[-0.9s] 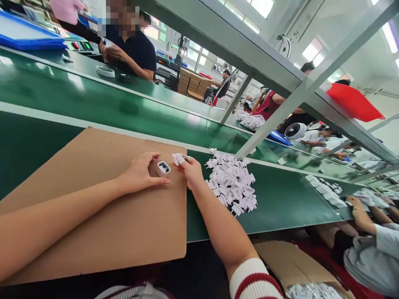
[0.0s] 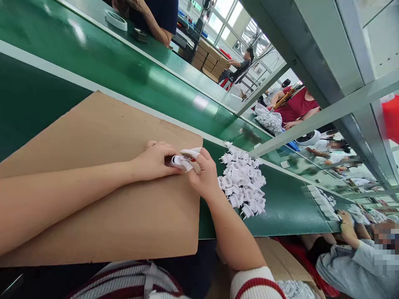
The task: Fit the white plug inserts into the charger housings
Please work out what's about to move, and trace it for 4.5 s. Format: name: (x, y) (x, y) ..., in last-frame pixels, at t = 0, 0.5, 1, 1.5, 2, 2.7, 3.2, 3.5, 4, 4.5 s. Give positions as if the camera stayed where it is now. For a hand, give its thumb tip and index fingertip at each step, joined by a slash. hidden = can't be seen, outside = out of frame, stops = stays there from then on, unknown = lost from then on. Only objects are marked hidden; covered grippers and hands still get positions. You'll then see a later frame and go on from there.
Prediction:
white charger housing: (175, 162) (172, 162) (175, 160) (176, 122) (184, 100) outside stops
white plug insert: (182, 161) (174, 163) (189, 162) (196, 117) (215, 98) (147, 81) stops
left hand: (184, 170)/(177, 164) (184, 170)/(175, 166) (183, 167)/(175, 163) (181, 125)/(172, 118) (203, 108)/(189, 105) (178, 150)/(177, 139) stops
right hand: (186, 163)/(181, 152) (188, 164)/(178, 158) (186, 162)/(178, 156) (180, 143)/(190, 137) (173, 146)/(183, 136) (174, 159)/(180, 148) (172, 164)/(174, 151) (172, 165)/(174, 152) stops

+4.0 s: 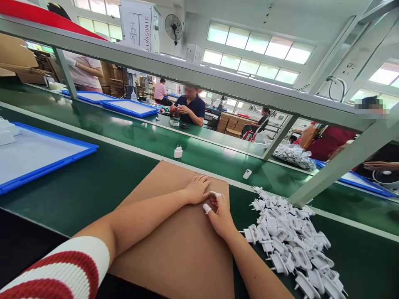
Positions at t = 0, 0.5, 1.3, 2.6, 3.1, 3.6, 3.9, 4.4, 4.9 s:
white charger housing: (247, 174) (247, 174) (247, 174) (247, 174) (247, 174) (218, 156) (228, 166) (217, 193) (203, 190)
white plug insert: hidden hidden hidden (233, 186) (220, 196) (218, 197) (226, 192) (222, 191) (214, 193)
left hand: (210, 193)/(211, 183) (210, 193)/(211, 182) (212, 192)/(211, 182) (213, 191)/(212, 181) (206, 180)/(206, 173) (209, 159)/(202, 154) (210, 166)/(207, 163) (211, 205)/(209, 194) (212, 205)/(211, 198)
right hand: (207, 205)/(208, 194) (207, 207)/(207, 195) (207, 208)/(207, 194) (242, 190)/(237, 184) (223, 201)/(217, 201) (215, 201)/(213, 192) (220, 194)/(221, 187) (221, 192)/(223, 186) (217, 195)/(217, 183)

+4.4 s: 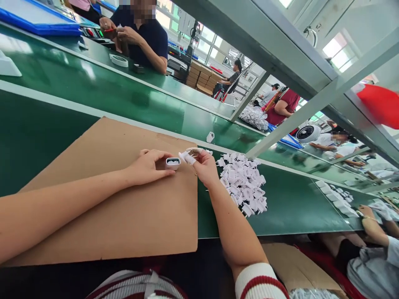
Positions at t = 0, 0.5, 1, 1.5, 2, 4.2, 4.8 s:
white charger housing: (173, 164) (165, 163) (158, 165) (163, 165) (165, 166) (108, 98) (108, 98)
white charger housing: (210, 137) (210, 137) (210, 137) (210, 137) (210, 137) hidden (172, 165)
white plug insert: (186, 157) (184, 162) (178, 164) (178, 163) (179, 164) (105, 91) (105, 91)
white plug insert: (209, 152) (209, 152) (209, 152) (209, 152) (209, 152) (199, 148) (185, 157)
right hand: (185, 158)/(188, 151) (180, 161)/(181, 149) (179, 164)/(172, 157) (179, 164)/(171, 160) (180, 164)/(173, 158) (194, 142)/(193, 145) (183, 155)/(186, 151)

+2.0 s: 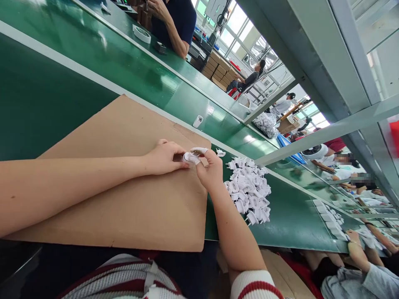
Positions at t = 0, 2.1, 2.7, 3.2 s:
white charger housing: (183, 158) (130, 71) stops
white charger housing: (198, 121) hidden (190, 158) (189, 159)
white plug insert: (190, 157) (129, 63) stops
white plug insert: (221, 153) (219, 145) (206, 153) (200, 155)
right hand: (197, 159)/(191, 152) (216, 139)/(214, 141) (205, 151)/(206, 146) (199, 154)/(204, 144)

